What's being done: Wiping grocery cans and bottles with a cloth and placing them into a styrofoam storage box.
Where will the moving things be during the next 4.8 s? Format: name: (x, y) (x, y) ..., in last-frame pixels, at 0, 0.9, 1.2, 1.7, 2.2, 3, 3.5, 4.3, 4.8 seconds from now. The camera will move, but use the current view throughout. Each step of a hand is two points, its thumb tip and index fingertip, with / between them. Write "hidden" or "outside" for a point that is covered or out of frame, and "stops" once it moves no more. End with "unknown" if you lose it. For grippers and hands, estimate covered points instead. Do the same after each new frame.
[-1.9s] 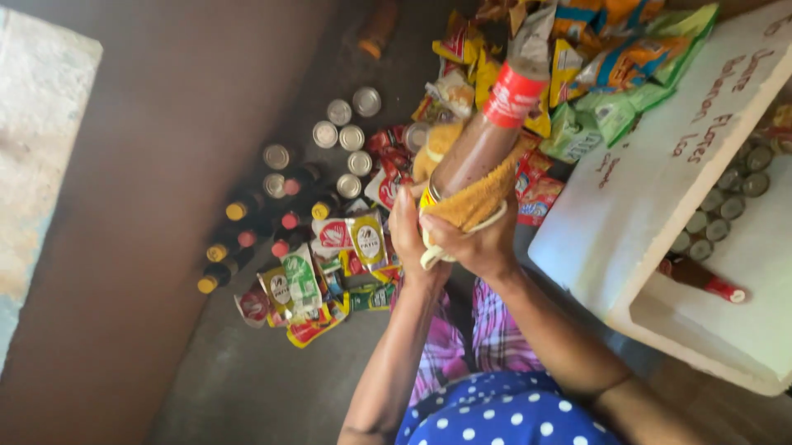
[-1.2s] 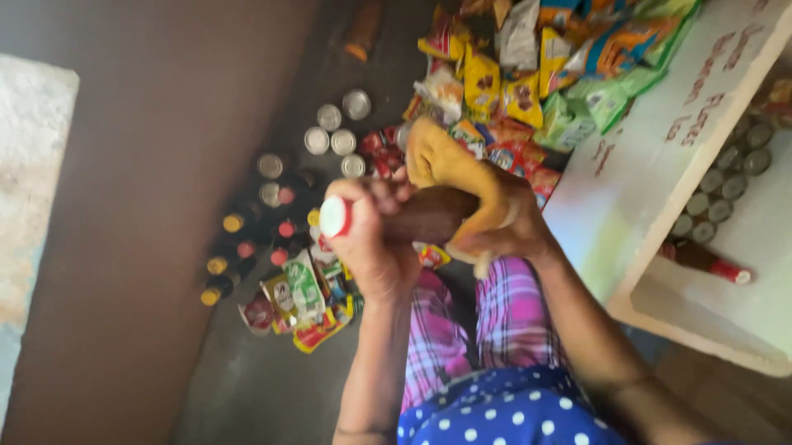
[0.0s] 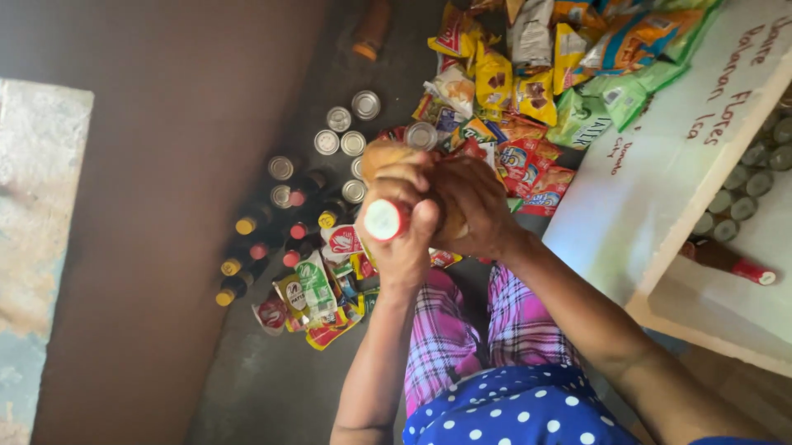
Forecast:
orange cloth: (402, 167) (396, 131) (466, 110) stops
ketchup bottle with red neck and white cap: (398, 208) (429, 226) (554, 249) outside (723, 357) (705, 342) (693, 331) hidden hidden
left hand: (433, 205)/(417, 203) (458, 227)/(441, 219) (594, 266)/(587, 259) outside (707, 367)/(728, 363) (691, 349)/(710, 344) (671, 340)/(689, 334) outside (748, 199)/outside
right hand: (418, 221)/(432, 170) (469, 200)/(497, 142) (522, 261)/(560, 211) (777, 389)/outside (721, 384)/(749, 362) (725, 352)/(724, 348) (706, 345)/(717, 335) outside (765, 207)/outside

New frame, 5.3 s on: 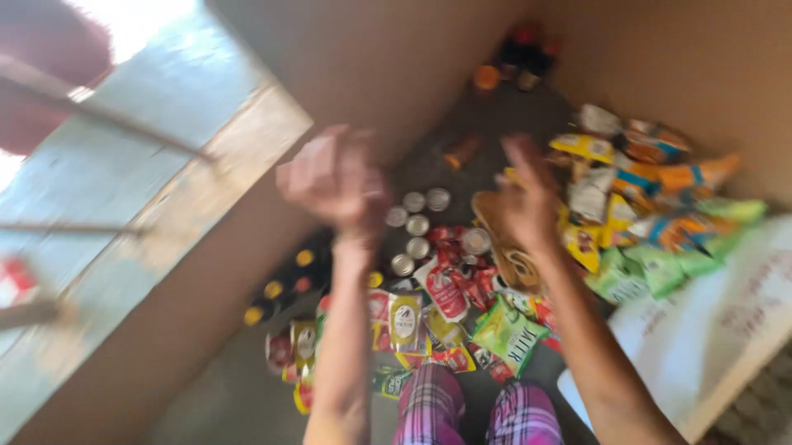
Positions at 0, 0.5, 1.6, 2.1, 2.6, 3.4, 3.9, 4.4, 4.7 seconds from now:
orange cloth: (505, 241) (505, 241) (505, 241) (505, 241) (505, 241) (505, 241) (505, 241) (434, 263) (423, 260)
dark sauce bottle with bright red cap: (514, 52) (514, 52) (514, 52) (498, 17) (465, 106) (405, 266) (394, 272) (408, 229) (432, 235)
dark sauce bottle with pinkish-red cap and yellow label: (535, 67) (535, 67) (535, 67) (517, 38) hidden hidden (419, 228) stops
left hand: (370, 160)/(372, 140) (410, 143)/(403, 117) (452, 123)/(439, 89) (431, 159)/(420, 127) (421, 183)/(412, 153) (407, 272)/(397, 240) (402, 273)/(385, 249) (411, 239)/(412, 221) (427, 249)/(432, 237)
right hand: (509, 183)/(512, 145) (413, 125)/(415, 97) outside (506, 7)/(511, 3) unknown

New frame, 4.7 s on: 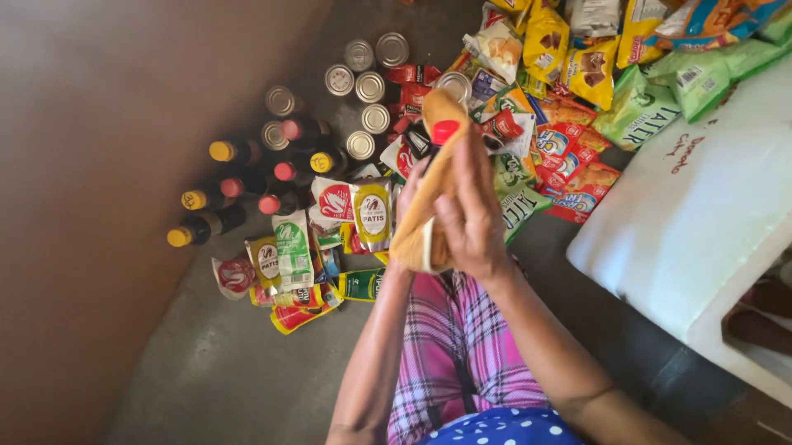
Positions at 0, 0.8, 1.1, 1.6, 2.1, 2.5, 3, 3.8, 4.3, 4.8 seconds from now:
orange cloth: (431, 192) (418, 183) (414, 214) (456, 201) (432, 229) (467, 217) (525, 183) (492, 126) stops
dark sauce bottle with bright red cap: (436, 155) (419, 171) (413, 177) (475, 184) (454, 167) (420, 203) (432, 199) (715, 200) outside outside
left hand: (437, 182)/(437, 159) (440, 217)/(430, 179) (414, 180)/(410, 161) (409, 199)/(430, 204) (376, 179)/(410, 130) (412, 189)/(406, 180) (404, 189)/(397, 176) (728, 248)/(762, 217) outside outside
right hand: (443, 197)/(466, 139) (446, 175)/(445, 139) (425, 229)/(437, 183) (477, 176)/(479, 153) (428, 231)/(476, 141) (439, 244)/(459, 152) (459, 158)/(483, 105) (671, 246)/(774, 201) outside outside

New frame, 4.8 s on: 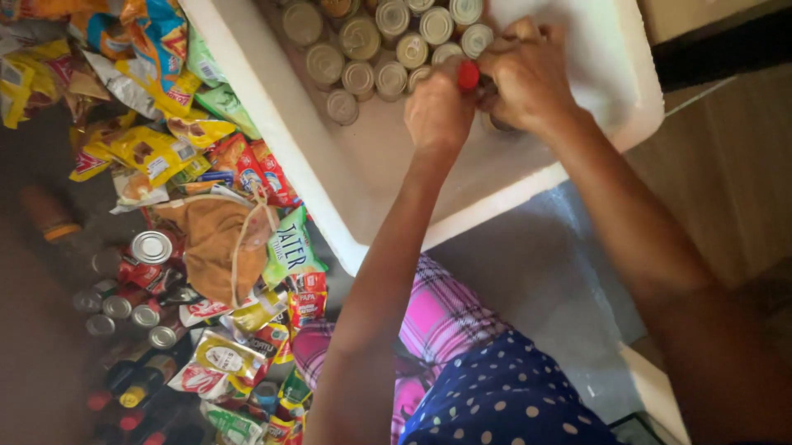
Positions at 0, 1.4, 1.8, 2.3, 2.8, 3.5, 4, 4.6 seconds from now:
orange cloth: (217, 245) (217, 245) (217, 245) (217, 245) (193, 247) (149, 353) (142, 352) (184, 296)
dark sauce bottle with pinkish-red cap and yellow label: (122, 371) (122, 371) (129, 356) (137, 339) (141, 356) (135, 430) (100, 425) (55, 420)
left hand: (479, 87)/(464, 71) (171, 259)/(92, 230) (130, 348)/(78, 357) (150, 331)/(147, 328) (137, 359)/(136, 344) (123, 393)/(145, 363) (98, 417)/(128, 387) (89, 435)/(111, 387)
right hand: (481, 101)/(486, 81) (156, 266)/(84, 253) (126, 336)/(93, 339) (166, 321)/(120, 316) (156, 267)/(135, 270) (55, 426)/(62, 412) outside (61, 410)/(53, 376)

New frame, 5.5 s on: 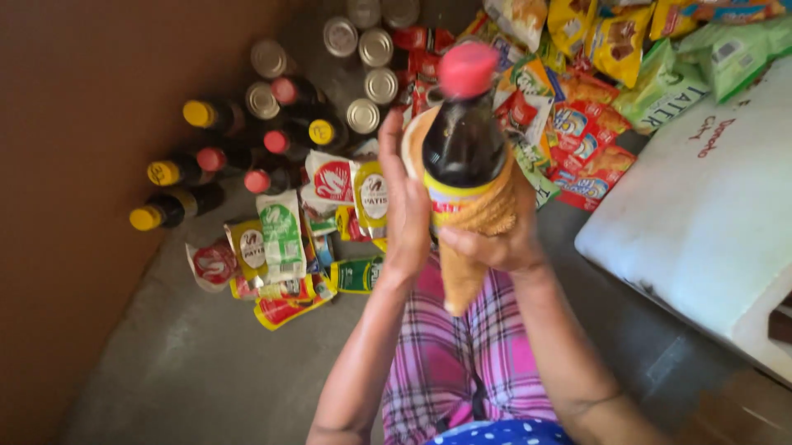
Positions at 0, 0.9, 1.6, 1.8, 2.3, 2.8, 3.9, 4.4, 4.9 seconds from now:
orange cloth: (476, 216) (450, 138) (457, 135) stops
dark sauce bottle with pinkish-red cap and yellow label: (465, 161) (401, 148) outside outside outside outside hidden hidden hidden
left hand: (391, 170)/(389, 104) (434, 142)/(415, 121) outside outside outside outside outside (703, 230)/(743, 166) (304, 175)/(248, 142)
right hand: (451, 222)/(477, 130) (448, 181)/(470, 105) (763, 217)/outside outside outside outside outside (764, 225)/(775, 184) (406, 160)/(391, 111)

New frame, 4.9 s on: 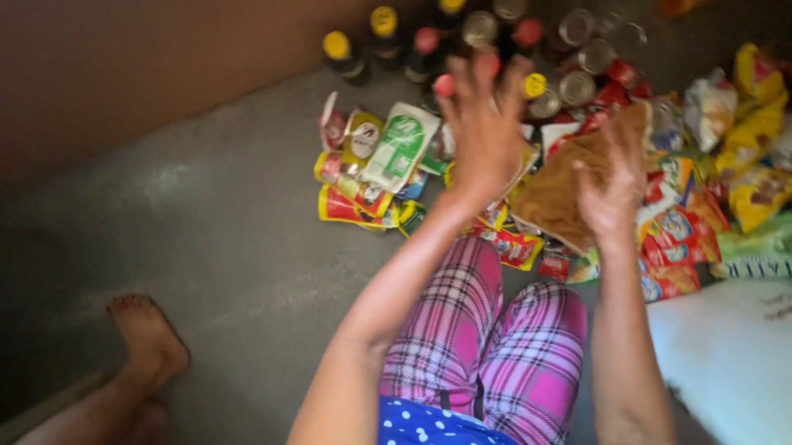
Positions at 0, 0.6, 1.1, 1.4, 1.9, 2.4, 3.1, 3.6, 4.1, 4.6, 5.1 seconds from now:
orange cloth: (569, 185) (592, 169) (616, 200) (537, 174) (625, 158) (646, 195) (591, 225) (562, 234) (621, 259) (609, 182) (609, 182)
brown sauce bottle with yellow cap: (346, 59) (351, 52) (432, 161) (512, 253) (559, 230) (547, 241) (533, 258) (580, 168) (552, 201) (561, 199) (777, 314)
left hand: (511, 118)/(518, 61) (371, 60)/(333, 27) (410, 148)/(414, 134) (517, 191)/(545, 175) (561, 197)/(564, 212) (559, 213)/(569, 202) (540, 211)/(555, 218) (561, 185)/(570, 139) (570, 147)/(587, 140) (638, 214)/(625, 181) outside
right hand: (583, 165)/(612, 120) (568, 202)/(595, 182) (624, 237)/(634, 198) (536, 215)/(571, 164) (668, 171)/(660, 159) (686, 175)/(694, 146) (662, 236)/(664, 189) (567, 251)/(633, 184) (648, 218)/(667, 218) (587, 254)/(646, 200) (785, 356)/outside

